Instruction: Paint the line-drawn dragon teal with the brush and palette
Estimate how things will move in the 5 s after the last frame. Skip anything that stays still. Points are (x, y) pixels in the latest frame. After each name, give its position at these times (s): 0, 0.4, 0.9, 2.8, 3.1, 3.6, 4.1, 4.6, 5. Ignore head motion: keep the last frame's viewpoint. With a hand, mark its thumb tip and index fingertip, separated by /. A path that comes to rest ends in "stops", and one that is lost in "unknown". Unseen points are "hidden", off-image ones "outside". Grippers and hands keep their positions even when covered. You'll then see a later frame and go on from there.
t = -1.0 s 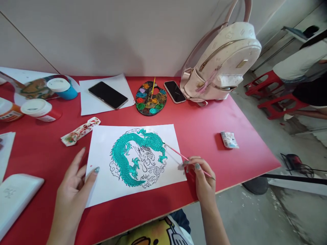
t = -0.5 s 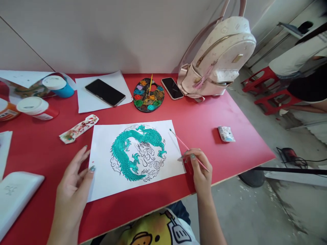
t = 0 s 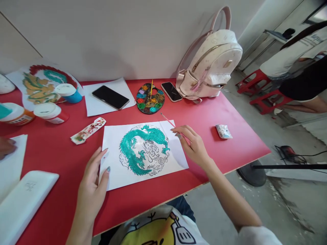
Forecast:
pink paintbrush: (177, 129) (166, 119) (169, 117) (176, 156) (181, 166) (181, 171) (181, 176) stops
left hand: (107, 167)/(106, 151) (110, 169)/(110, 153) (111, 167)/(110, 152) (106, 179)/(92, 163) (135, 203)/(146, 189) (148, 195)/(157, 178) (152, 199)/(157, 180) (148, 198)/(157, 182) (148, 198)/(157, 181)
right hand: (180, 135)/(171, 133) (166, 121)/(159, 122) (170, 119)/(163, 120) (185, 147)/(182, 159) (188, 161)/(180, 169) (181, 168)/(174, 172) (177, 171)/(172, 178) (175, 172)/(170, 179) (178, 173)/(172, 180)

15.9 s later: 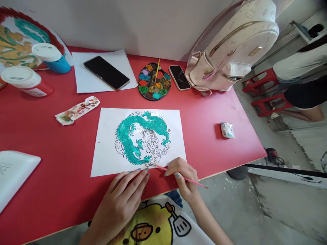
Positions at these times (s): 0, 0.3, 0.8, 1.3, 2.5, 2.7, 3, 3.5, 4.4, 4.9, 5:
right hand: (179, 172)/(167, 179) (179, 171)/(167, 179) (179, 169)/(167, 177) (178, 170)/(166, 176) (179, 172)/(170, 177) (179, 172)/(170, 177) (180, 173)/(171, 178) (182, 170)/(172, 174) (181, 171)/(172, 177) (182, 169)/(173, 175) (180, 172)/(171, 177)

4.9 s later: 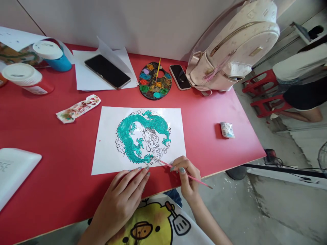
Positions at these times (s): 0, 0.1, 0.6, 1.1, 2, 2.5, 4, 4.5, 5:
pink paintbrush: (183, 173) (181, 176) (181, 175) (182, 174) (187, 166) (201, 157) (177, 105) (187, 99) (202, 118)
left hand: (139, 188)/(150, 176) (140, 188)/(150, 176) (139, 188)/(150, 176) (139, 188)/(149, 176) (137, 186)/(150, 176) (133, 190)/(148, 178) (103, 156)/(113, 148) stops
right hand: (182, 168)/(173, 174) (180, 170)/(171, 176) (180, 169)/(170, 175) (181, 169)/(172, 175) (190, 167)/(179, 163) (205, 154)/(196, 157) (178, 105)/(170, 107) (191, 102)/(181, 102) (211, 113)/(196, 123)

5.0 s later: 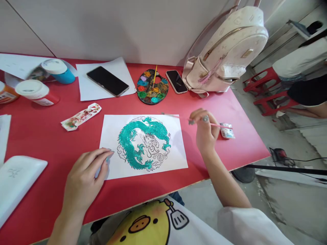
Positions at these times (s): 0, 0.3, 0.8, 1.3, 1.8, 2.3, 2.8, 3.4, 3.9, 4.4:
pink paintbrush: (197, 120) (186, 173) (181, 174) (181, 175) (182, 175) (187, 168) (182, 175) (185, 178) stops
right hand: (204, 115)/(192, 126) (189, 169)/(179, 181) (181, 169)/(174, 181) (180, 170)/(174, 182) (181, 171)/(173, 182) (186, 164)/(178, 171) (176, 171)/(168, 178) (179, 173)/(171, 179) (180, 172)/(173, 178) (181, 174)/(175, 181)

